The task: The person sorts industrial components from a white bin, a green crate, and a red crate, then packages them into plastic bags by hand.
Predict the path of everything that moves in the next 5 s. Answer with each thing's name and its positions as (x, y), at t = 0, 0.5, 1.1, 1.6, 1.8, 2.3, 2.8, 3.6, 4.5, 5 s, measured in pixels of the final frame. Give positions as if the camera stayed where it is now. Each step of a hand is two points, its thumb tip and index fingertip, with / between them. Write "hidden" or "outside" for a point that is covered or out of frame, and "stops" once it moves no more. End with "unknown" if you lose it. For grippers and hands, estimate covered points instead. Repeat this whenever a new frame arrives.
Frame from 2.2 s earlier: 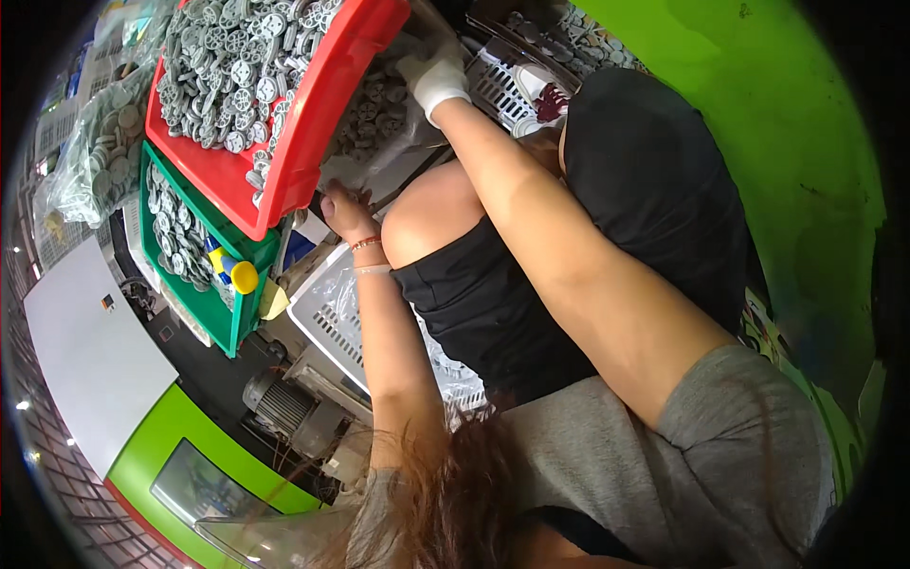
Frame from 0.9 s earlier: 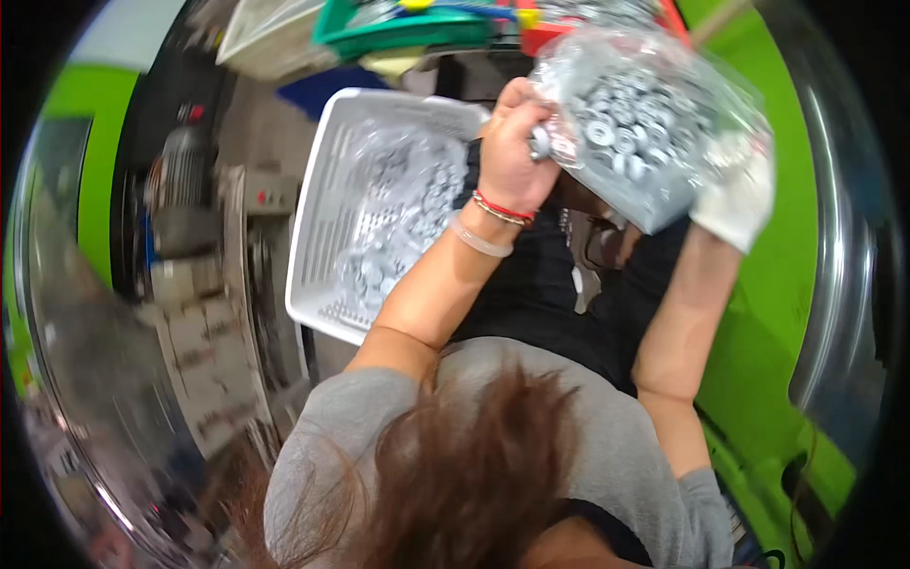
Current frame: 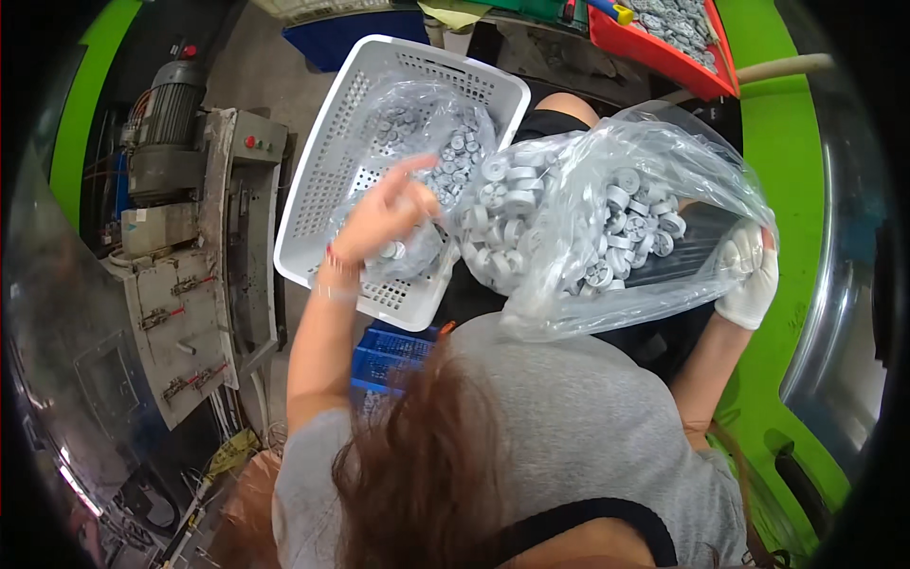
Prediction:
clear plastic bag full of gray wheels: (604, 220) (597, 215) (591, 206) (589, 203) (587, 196) (566, 187) (377, 113) (388, 134) (435, 116) (435, 116)
clear plastic bag with a few gray wheels: (398, 135) (396, 144) (332, 185) (390, 211) stops
left hand: (424, 211)/(421, 173) (377, 122)/(365, 122) (215, 254)/(220, 275) (401, 267)/(356, 225) (474, 234)/(433, 199) (422, 196)/(429, 185) (300, 191)/(302, 190) (331, 201)/(322, 202) (537, 229)/(527, 193) (539, 230)/(534, 203)
right hand: (765, 225)/(762, 235) (751, 232)/(744, 220) (750, 213)/(746, 212) (748, 209)/(741, 209) (739, 197)/(729, 193) (739, 166)/(720, 142) (414, 42)/(400, 37) (440, 106)/(442, 101) (544, 232)/(556, 188) (568, 182)/(544, 230)

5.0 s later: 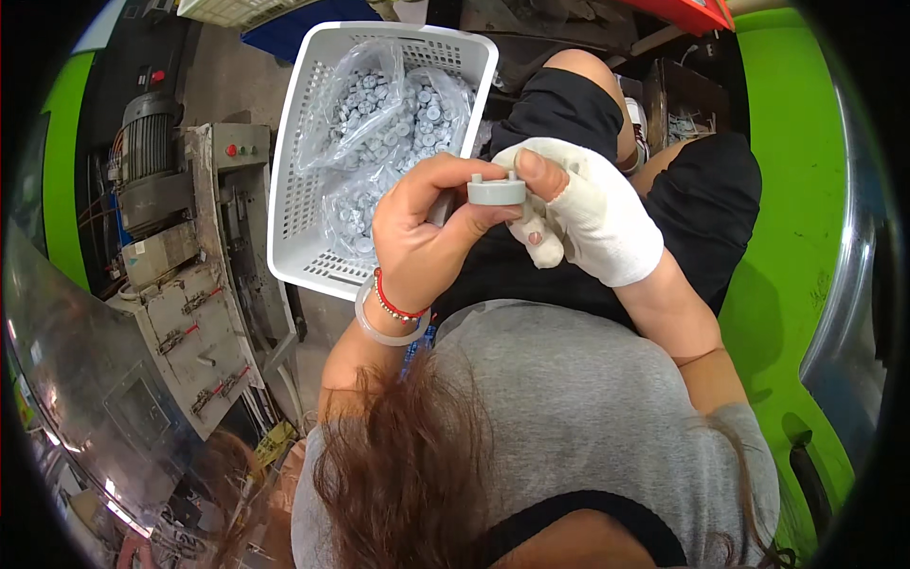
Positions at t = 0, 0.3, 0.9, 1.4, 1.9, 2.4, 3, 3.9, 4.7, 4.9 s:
gray plastic wheel: (496, 189) (472, 170) hidden hidden hidden hidden hidden hidden hidden hidden
gray plastic wheel: hidden (432, 197) (439, 154) (481, 172) (477, 160) (488, 180) hidden hidden hidden hidden
left hand: (505, 207)/(493, 176) (479, 180)/(464, 159) (393, 121)/(403, 62) (479, 204)/(456, 152) (441, 169)/(483, 141) (497, 204)/(476, 145) (347, 118)/(333, 120) (398, 173)/(395, 176) (418, 144)/(405, 143) (412, 138)/(402, 141)
right hand: (523, 150)/(508, 207) (517, 135)/(502, 178) (466, 184)/(468, 144) (506, 187)/(506, 153) (506, 189)/(502, 142) (516, 143)/(488, 194) (622, 132)/(603, 143) (640, 154)/(626, 162) (628, 158)/(616, 167) (622, 160)/(610, 170)

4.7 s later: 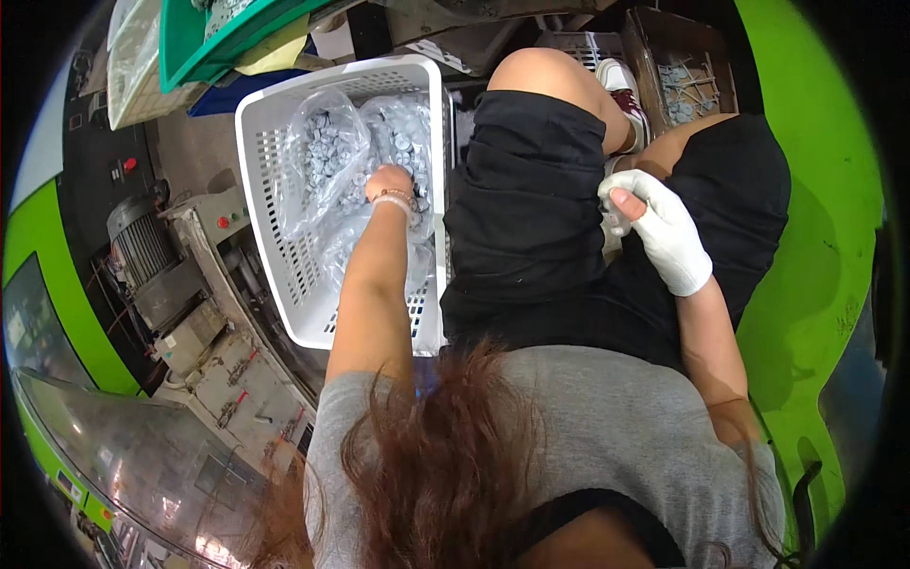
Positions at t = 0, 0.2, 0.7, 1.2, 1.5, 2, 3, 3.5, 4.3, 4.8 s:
clear plastic bag full of gray wheels: (324, 154) (324, 154) (324, 154) (316, 149) (313, 151) (322, 162) (322, 162) (322, 162) (333, 161) (313, 172)
clear plastic bag of gray discs: (402, 142) (402, 142) (402, 142) (402, 142) (402, 142) (401, 157) (402, 166) (387, 178) (391, 160) (391, 160)
left hand: (390, 174)/(378, 177) (381, 173)/(373, 178) (383, 191)/(371, 194) (363, 206)/(341, 193) (346, 191)/(327, 186) (388, 206)/(370, 207) (408, 246)/(406, 255) (395, 249)/(399, 258) (346, 226)/(341, 210) (350, 179)/(344, 175)
right hand: (611, 191)/(599, 198) (603, 196)/(593, 203) (585, 202)/(579, 207) (590, 203)/(585, 210) (591, 206)/(587, 215) (496, 135)/(488, 123) (382, 104)/(386, 101) (388, 83)/(391, 81) (488, 118)/(474, 108) (565, 148)/(562, 138)

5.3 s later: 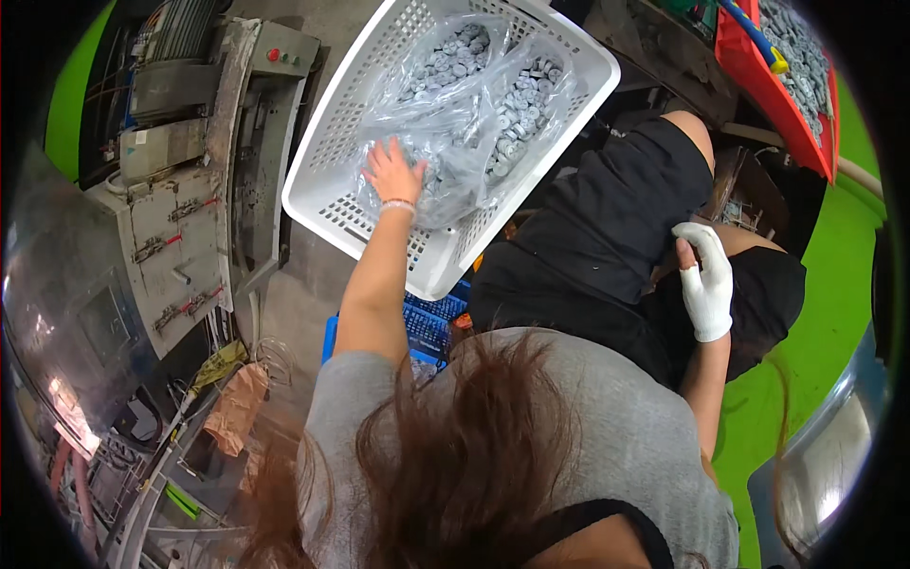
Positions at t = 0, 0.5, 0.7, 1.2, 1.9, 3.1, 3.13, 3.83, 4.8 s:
clear plastic bag with a few gray wheels: (434, 171) (417, 173) (437, 157) (412, 161) (404, 174) (733, 361) (733, 368) (736, 522) (680, 454)
left hand: (415, 162)/(390, 139) (377, 163)/(371, 163) (394, 134)/(379, 137) (348, 185)/(355, 185) (371, 145)/(356, 151) (583, 314)/(598, 295) (575, 307)/(584, 292) (788, 446)/(829, 355) (639, 377)/(653, 361)
right hand: (683, 242)/(683, 234) (667, 257)/(667, 250) (665, 261)/(664, 253) (658, 254)/(657, 246) (662, 271)/(659, 260) (749, 329)/(748, 287) (750, 339)/(752, 304) (765, 476)/(768, 473) (684, 547)/(721, 508)

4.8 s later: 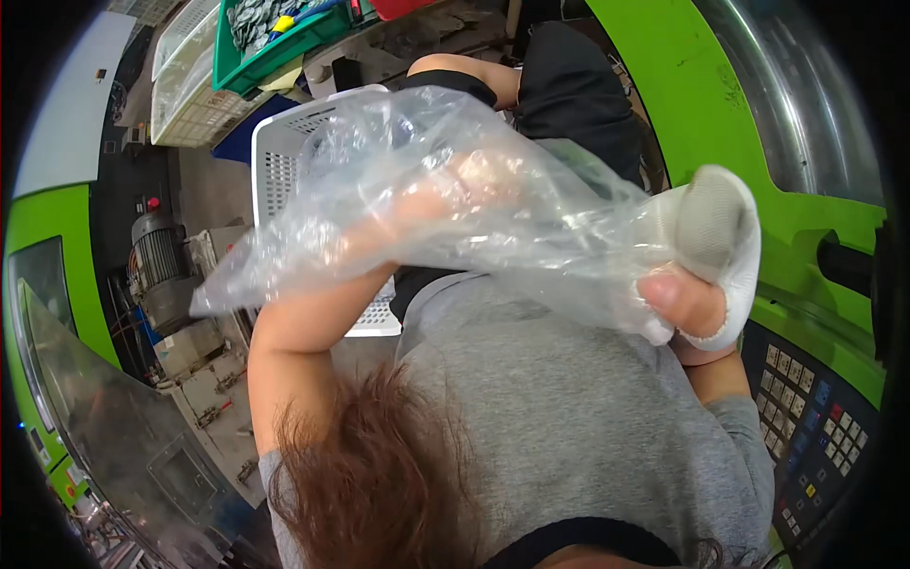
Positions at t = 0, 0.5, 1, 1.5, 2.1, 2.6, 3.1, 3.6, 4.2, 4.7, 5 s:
clear plastic bag with a few gray wheels: (455, 199) (457, 169) (490, 170) (448, 175) (376, 191) (461, 155) (402, 128) stops
handful of gray plastic wheels: hidden hidden hidden hidden hidden (392, 206) (446, 187) (445, 195) (428, 206) stops
left hand: (476, 216)/(490, 199) (544, 192)/(541, 179) (544, 172)/(537, 165) (491, 187)/(498, 159) (409, 161)/(429, 158) (398, 197)/(418, 166) (488, 177)/(471, 122) (445, 179)/(467, 148) (407, 161)/(454, 139) (401, 155)/(451, 136) (423, 161)/(465, 145)
right hand: (652, 294)/(662, 201) (592, 233)/(648, 212) (643, 182)/(672, 180) (645, 114)/(681, 132) (467, 184)/(395, 156) (547, 201)/(539, 192) (466, 179)/(467, 141) (514, 99)/(485, 121) (494, 196)/(464, 161) (492, 185)/(480, 154) (494, 185)/(478, 152)

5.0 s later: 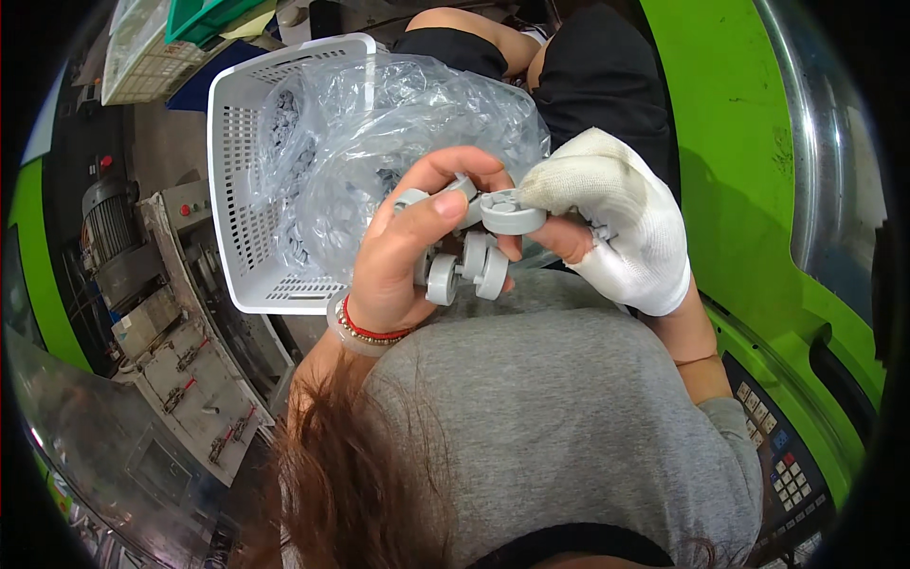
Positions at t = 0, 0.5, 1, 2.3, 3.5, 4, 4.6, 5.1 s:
handful of gray plastic wheels: (455, 249) (447, 243) (446, 237) (459, 246) (457, 230) (455, 252) (432, 245) (431, 245)
left hand: (447, 191)/(495, 163) (408, 184)/(471, 156) (406, 169)/(465, 147) (398, 181)/(505, 178) (440, 230)/(497, 187) (411, 226)/(478, 189) (414, 222)/(450, 197) (391, 193)/(450, 137)
right hand: (531, 230)/(525, 194) (555, 156)/(501, 189) (557, 256)/(521, 186) (569, 159)/(525, 183) (499, 256)/(486, 204) (512, 244)/(502, 206) (552, 142)/(513, 192) (581, 166)/(511, 168)

